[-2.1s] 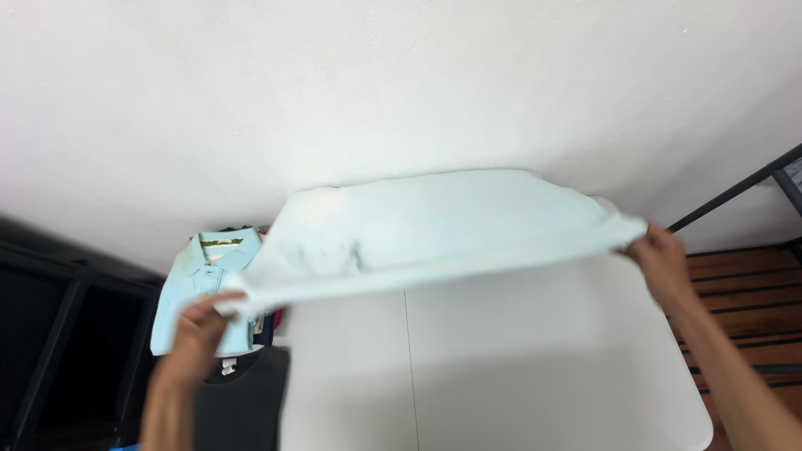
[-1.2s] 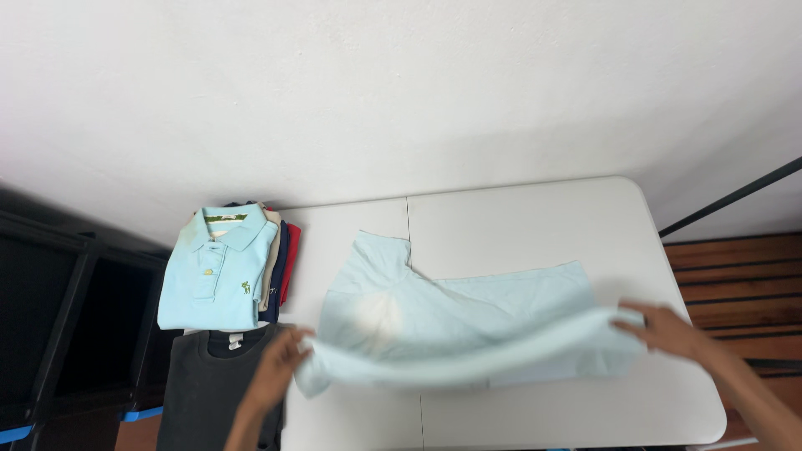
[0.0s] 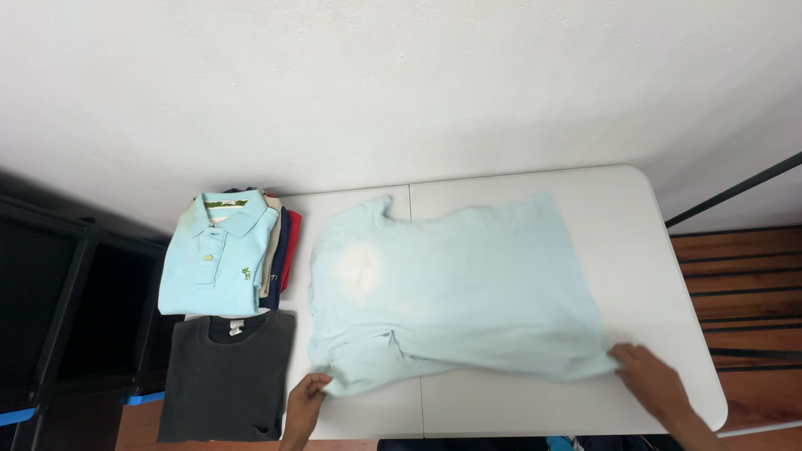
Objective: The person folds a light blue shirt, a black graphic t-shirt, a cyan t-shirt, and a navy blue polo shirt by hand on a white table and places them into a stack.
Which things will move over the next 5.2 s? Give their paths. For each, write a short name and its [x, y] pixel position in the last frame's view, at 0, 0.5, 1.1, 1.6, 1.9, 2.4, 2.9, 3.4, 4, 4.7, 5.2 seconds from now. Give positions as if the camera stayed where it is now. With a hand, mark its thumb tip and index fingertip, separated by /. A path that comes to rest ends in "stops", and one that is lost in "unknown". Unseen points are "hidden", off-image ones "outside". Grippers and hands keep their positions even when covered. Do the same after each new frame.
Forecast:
light blue t-shirt: [457, 291] [460, 318] [462, 323] [455, 321] [457, 315] [460, 316] [463, 298] [453, 309] [455, 311] [448, 305] [446, 304]
left hand: [323, 395]/[331, 379] [323, 436]/[329, 410] [343, 418]/[324, 412] [343, 406]/[316, 400] [345, 402]/[329, 395] [335, 395]/[324, 386] [343, 378]/[336, 376] [336, 373]/[318, 379] [344, 359]/[335, 364] [347, 354]/[339, 362] [340, 348]/[339, 336]
right hand: [620, 369]/[614, 349] [631, 409]/[622, 384] [472, 378]/[468, 366] [402, 391]/[404, 367] [561, 415]/[534, 377] [612, 405]/[608, 390] [601, 350]/[613, 343] [602, 346]/[613, 337] [390, 353]/[394, 344] [385, 351]/[396, 336] [389, 337]/[399, 315]

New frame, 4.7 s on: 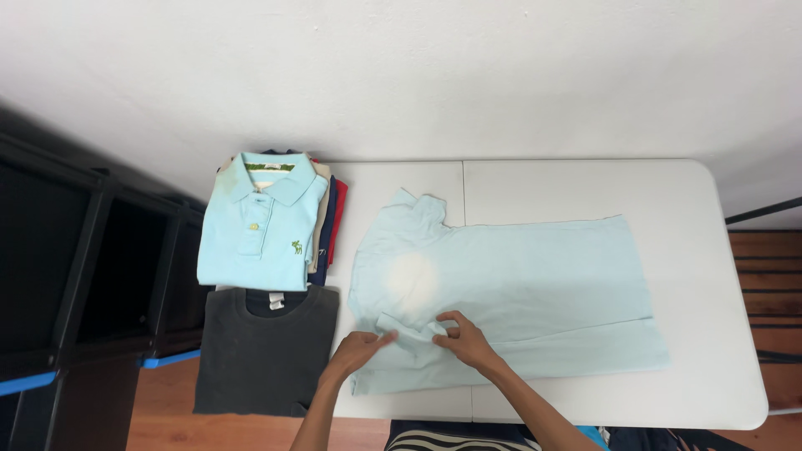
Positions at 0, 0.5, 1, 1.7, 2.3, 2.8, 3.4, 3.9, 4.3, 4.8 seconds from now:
light blue t-shirt: [504, 298] [503, 298] [501, 302] [504, 305] [521, 307] [518, 307] [517, 305] [509, 307] [510, 303] [510, 334]
left hand: [391, 339]/[379, 346] [385, 334]/[380, 319] [378, 353]/[367, 342] [369, 384]/[356, 383] [399, 338]/[383, 316] [398, 314]/[386, 302] [396, 297]/[386, 277] [383, 247]/[367, 223] [389, 237]/[381, 234] [394, 338]/[380, 317]
right hand: [435, 341]/[444, 325] [440, 327]/[449, 304] [577, 351]/[576, 322] [644, 362]/[658, 368] [469, 341]/[480, 323] [457, 333]/[468, 314] [453, 317]/[465, 314] [615, 253]/[603, 216] [630, 254]/[628, 242] [653, 322]/[642, 311]

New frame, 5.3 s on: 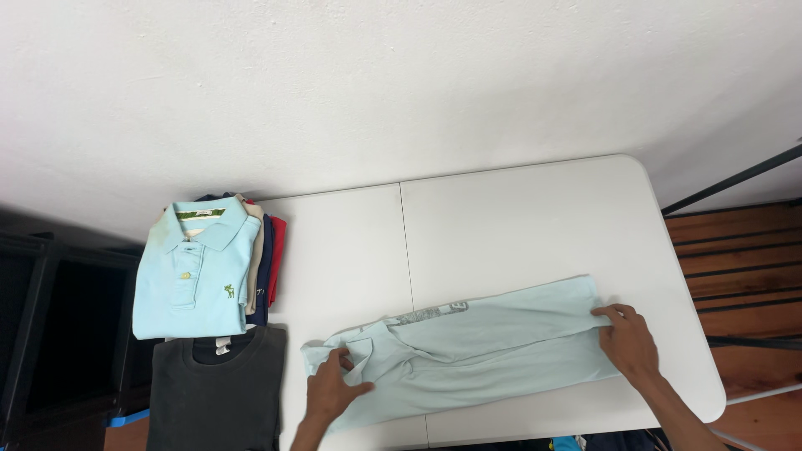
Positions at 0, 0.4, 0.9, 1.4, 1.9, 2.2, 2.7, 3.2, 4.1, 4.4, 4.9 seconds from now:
light blue t-shirt: [466, 353] [463, 350] [472, 348] [467, 354] [465, 357] [457, 359] [460, 351] [461, 350] [411, 374] [419, 376] [427, 371]
left hand: [372, 389]/[346, 353] [333, 365]/[333, 360] [326, 349]/[321, 342] [300, 335]/[300, 341] [314, 341]/[314, 333] [328, 345]/[332, 329] [381, 373]/[381, 341] [402, 401]/[385, 350] [423, 330]/[447, 331] [421, 352]/[418, 335] [418, 334]/[415, 296]
right hand: [605, 329]/[593, 313] [559, 309]/[566, 279] [414, 327]/[411, 318] [383, 342]/[387, 322] [385, 345]/[387, 336] [496, 312]/[482, 286] [584, 291]/[595, 292] [574, 312]/[618, 312] [464, 355]/[470, 331] [446, 394]/[452, 379] [506, 394]/[529, 393]

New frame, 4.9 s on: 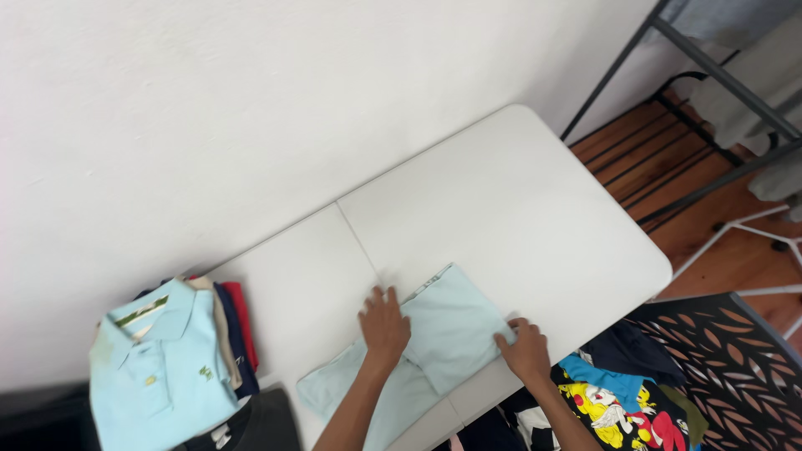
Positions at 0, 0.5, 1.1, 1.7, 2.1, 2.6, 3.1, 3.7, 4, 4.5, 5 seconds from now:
light blue t-shirt: [424, 348] [454, 318] [460, 331] [436, 333] [475, 265] [472, 285] [416, 323] outside outside outside hidden
left hand: [401, 320]/[383, 288] [462, 257]/[461, 245] [400, 338]/[409, 327] [429, 297]/[424, 285] [415, 285]/[424, 270] [444, 297]/[422, 289] [394, 310]/[405, 278] outside outside [253, 443]/[256, 431] [517, 353]/[524, 351]
right hand: [498, 334]/[516, 323] [521, 297]/[527, 295] [474, 404]/[472, 391] [477, 314]/[487, 308] [515, 316]/[516, 304] [481, 317]/[497, 328] [441, 309]/[464, 318] outside/[176, 418] outside/[254, 445] [338, 409]/[335, 388] [567, 374]/[568, 359]

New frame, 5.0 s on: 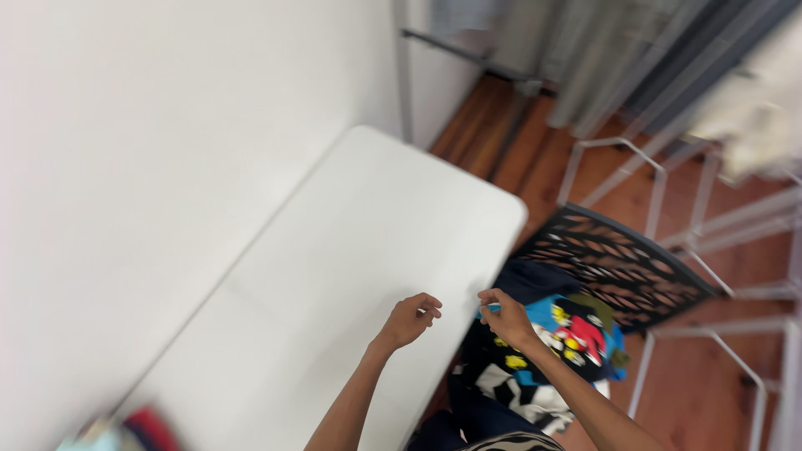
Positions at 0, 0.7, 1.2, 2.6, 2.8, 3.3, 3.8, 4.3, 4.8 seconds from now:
black graphic t-shirt: [566, 341] [544, 286] [569, 271] [236, 445] outside outside outside [211, 356] [22, 368]
left hand: [430, 312]/[437, 307] [535, 265]/[538, 261] [582, 260]/[601, 219] [214, 371]/[200, 332] [172, 385]/[173, 344] [126, 382]/[118, 352] [130, 411]/[154, 349] outside/[79, 417] outside
right hand: [483, 310]/[480, 297] [569, 293]/[592, 283] [610, 246]/[605, 234] [151, 330]/[136, 302] [184, 203]/[194, 167] [129, 290]/[132, 283] [96, 368]/[91, 335] [289, 105]/[288, 105] [403, 37]/[405, 60]

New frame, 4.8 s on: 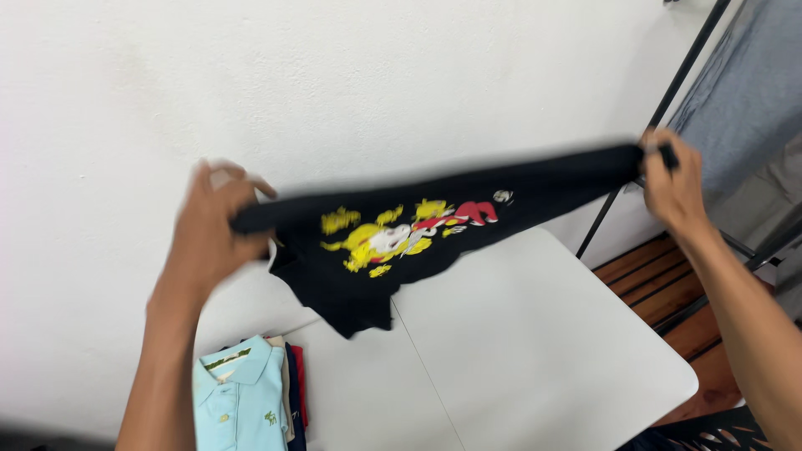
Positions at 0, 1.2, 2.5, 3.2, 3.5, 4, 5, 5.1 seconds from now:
black graphic t-shirt: [426, 228] [459, 357] [456, 245] [478, 325] [462, 315] [478, 333] [472, 325] [475, 326]
left hand: [265, 232]/[262, 215] [346, 428]/[332, 407] [326, 352]/[323, 370] outside [353, 421]/[358, 416] outside [372, 356]/[348, 352] [381, 367]/[354, 361]
right hand: [650, 147]/[641, 161] [585, 341]/[595, 334] [593, 204]/[586, 215] [603, 296]/[612, 306] [579, 276]/[582, 286] [596, 303]/[602, 295] [425, 332]/[425, 323] [418, 349]/[422, 331]

